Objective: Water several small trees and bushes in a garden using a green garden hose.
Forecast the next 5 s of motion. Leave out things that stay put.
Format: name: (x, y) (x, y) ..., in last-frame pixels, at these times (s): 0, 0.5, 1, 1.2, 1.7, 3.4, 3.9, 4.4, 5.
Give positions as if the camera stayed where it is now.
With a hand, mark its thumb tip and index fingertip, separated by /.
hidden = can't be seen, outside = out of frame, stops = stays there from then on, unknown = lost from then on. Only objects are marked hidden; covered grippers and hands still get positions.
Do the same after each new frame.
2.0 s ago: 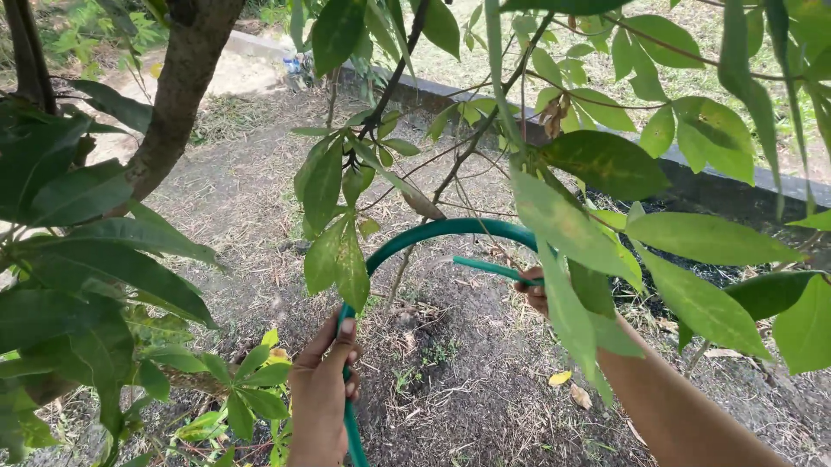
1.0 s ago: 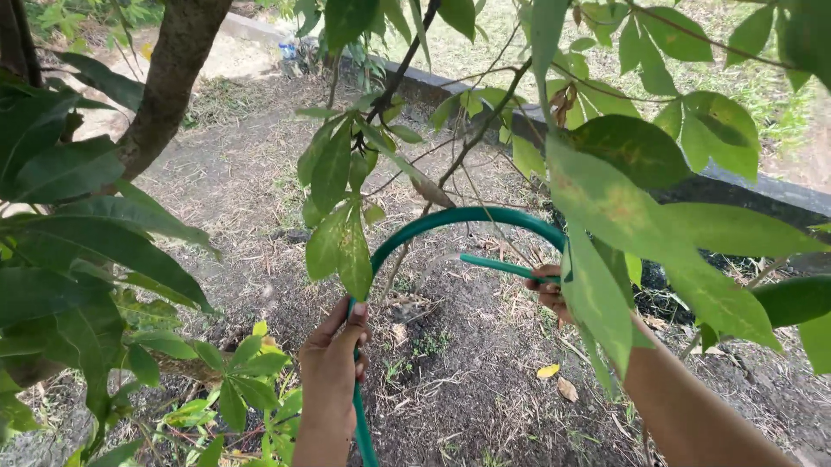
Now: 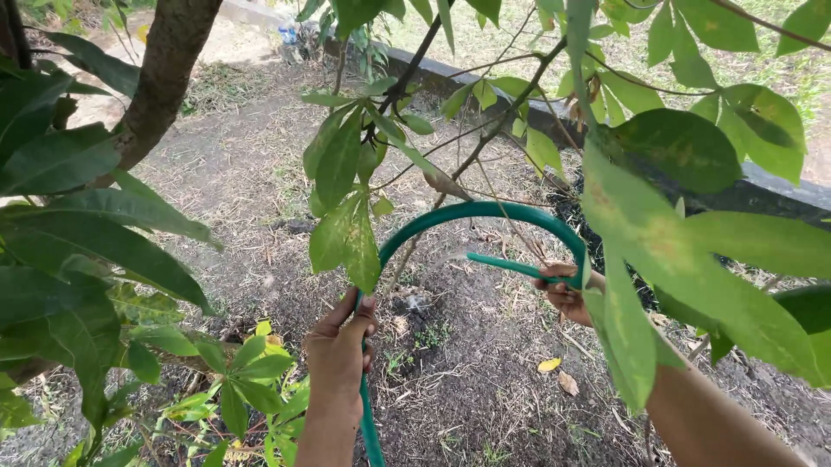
green garden hose: (475, 209) (471, 209) (474, 209) (474, 208) (477, 209) (566, 289) (495, 287) outside hidden
right hand: (546, 271)/(550, 274) (542, 279)/(544, 284) (548, 273)/(540, 281) (545, 273)/(539, 280) (573, 259)/(563, 266) (609, 424)/(606, 426) outside outside outside

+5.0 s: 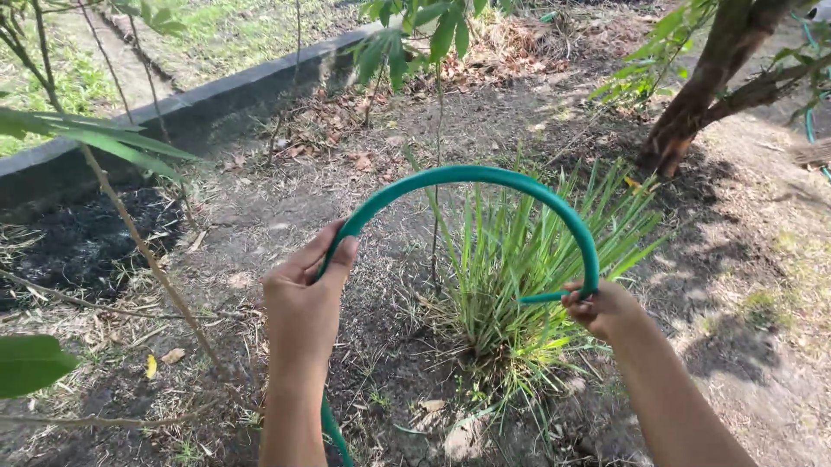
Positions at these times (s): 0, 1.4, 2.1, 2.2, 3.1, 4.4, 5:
green garden hose: (461, 174) (503, 174) (509, 165) (511, 162) (520, 156) (529, 164) (537, 177)
left hand: (350, 244)/(347, 229) (390, 238)/(389, 220) (383, 238)/(379, 218) (385, 237)/(381, 215) (388, 231)/(383, 210) (392, 233)/(385, 207) (389, 246)/(382, 219)
right hand: (571, 287)/(569, 291) (616, 305)/(613, 316) (627, 299)/(632, 310) (627, 301)/(632, 313) (638, 294)/(638, 304) (651, 301)/(652, 313) (652, 308)/(652, 319)

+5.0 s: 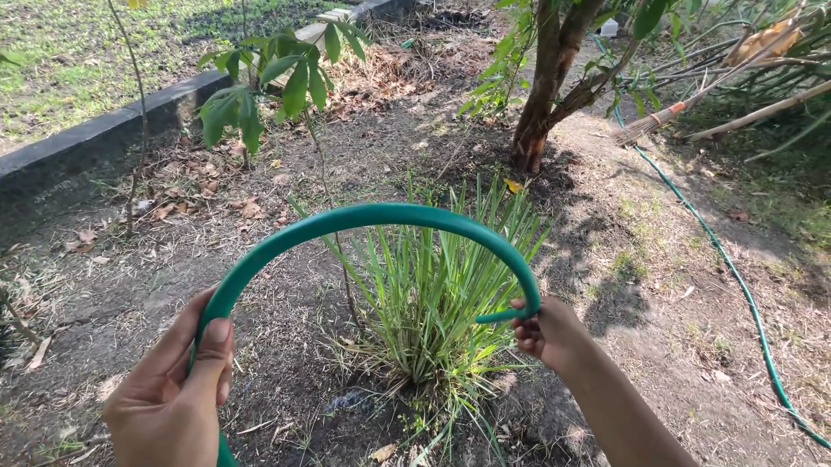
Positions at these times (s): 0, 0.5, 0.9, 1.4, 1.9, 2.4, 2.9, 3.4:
green garden hose: (383, 213) (386, 223) (393, 223) (398, 237) (412, 247) (412, 202) (391, 161) (365, 190)
left hand: (226, 327)/(215, 297) (240, 328)/(229, 297) (247, 329)/(233, 299) (262, 334)/(247, 306) (270, 323)/(260, 296) (263, 273)/(259, 250) (262, 220)/(255, 198) (263, 237)/(253, 219)
right hand: (516, 305)/(519, 314) (507, 320)/(514, 328) (504, 328)/(508, 335) (503, 342)/(511, 354) (513, 368)/(521, 379) (510, 361)/(511, 372) (480, 309)/(481, 318) (450, 295)/(454, 303)

